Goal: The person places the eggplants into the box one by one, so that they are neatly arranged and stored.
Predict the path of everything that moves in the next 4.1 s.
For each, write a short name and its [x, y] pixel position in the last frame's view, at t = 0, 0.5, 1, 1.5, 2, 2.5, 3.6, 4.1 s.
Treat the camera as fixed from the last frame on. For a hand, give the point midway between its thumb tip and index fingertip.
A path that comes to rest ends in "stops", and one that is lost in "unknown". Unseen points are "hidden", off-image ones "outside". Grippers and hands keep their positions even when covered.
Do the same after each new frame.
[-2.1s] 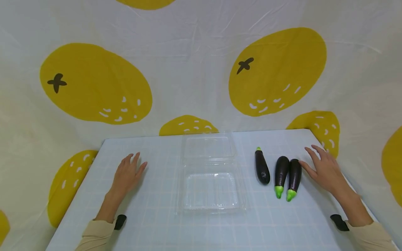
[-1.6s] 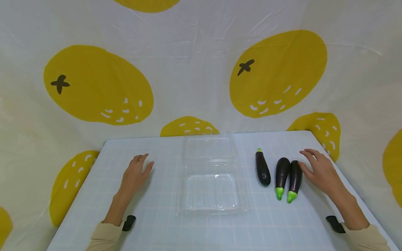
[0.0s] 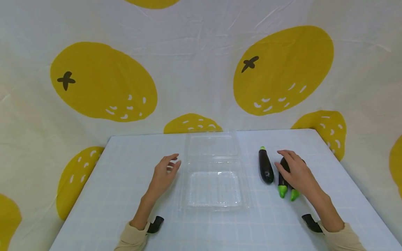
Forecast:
dark purple eggplant with green stem: [266, 166] [266, 166] [266, 166] [263, 164] [261, 162] [260, 159] [241, 163] [229, 170]
left hand: [178, 160] [182, 163] [184, 166] stops
right hand: [278, 160] [269, 162] [265, 165] [265, 167] [266, 166] [266, 164] [247, 170] [236, 176]

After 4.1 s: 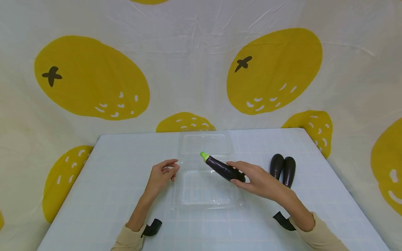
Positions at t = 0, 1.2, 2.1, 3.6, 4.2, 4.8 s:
dark purple eggplant with green stem: [223, 169] [208, 189] [206, 196] stops
right hand: [229, 174] [213, 193] [212, 197] [242, 173] [259, 172] [271, 173]

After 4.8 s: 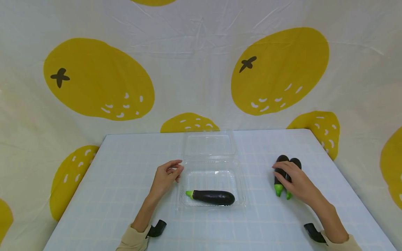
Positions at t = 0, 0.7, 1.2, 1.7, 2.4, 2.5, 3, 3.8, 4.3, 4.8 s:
dark purple eggplant with green stem: [280, 175] [279, 175] [277, 173] [275, 172] [276, 169] [275, 169] [273, 168] [268, 169] [263, 167] [253, 165]
right hand: [276, 174] [280, 176] [278, 175] [273, 174] [271, 172] [270, 172] [268, 169] [265, 167] [260, 165] [250, 165]

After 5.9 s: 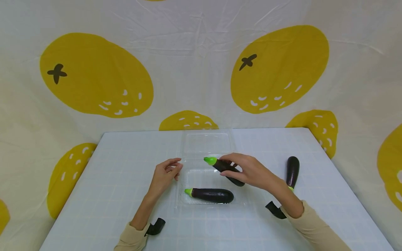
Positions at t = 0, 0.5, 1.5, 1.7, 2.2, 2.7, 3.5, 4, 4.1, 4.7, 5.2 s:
dark purple eggplant with green stem: [225, 171] [217, 174] [213, 181] stops
right hand: [220, 171] [211, 176] [207, 183] [206, 183] [207, 182] [221, 178] [245, 171] [261, 169] [263, 169] [275, 168] [285, 171]

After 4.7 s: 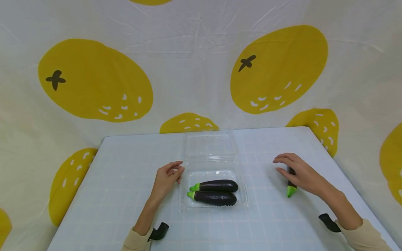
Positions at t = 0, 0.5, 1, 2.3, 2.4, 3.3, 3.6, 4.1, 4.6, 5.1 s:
dark purple eggplant with green stem: [293, 176] [293, 176] [293, 176] [294, 176] [294, 176] [290, 175] [288, 173] [283, 172] [279, 171] [274, 170]
right hand: [277, 169] [288, 171] [294, 173] [297, 179] [297, 179] [292, 178] [289, 178] [285, 177] [281, 176] [277, 175]

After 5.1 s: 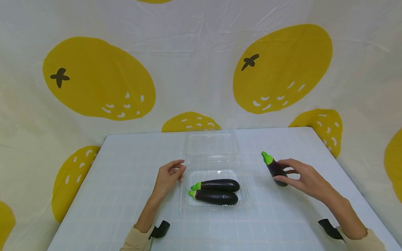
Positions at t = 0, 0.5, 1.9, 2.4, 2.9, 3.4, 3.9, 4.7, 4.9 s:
dark purple eggplant with green stem: [276, 170] [270, 167] [240, 164] [228, 165] [219, 168] [216, 171] stops
right hand: [279, 175] [273, 173] [242, 169] [230, 169] [220, 172] [215, 174] [216, 175] [217, 176] [220, 175]

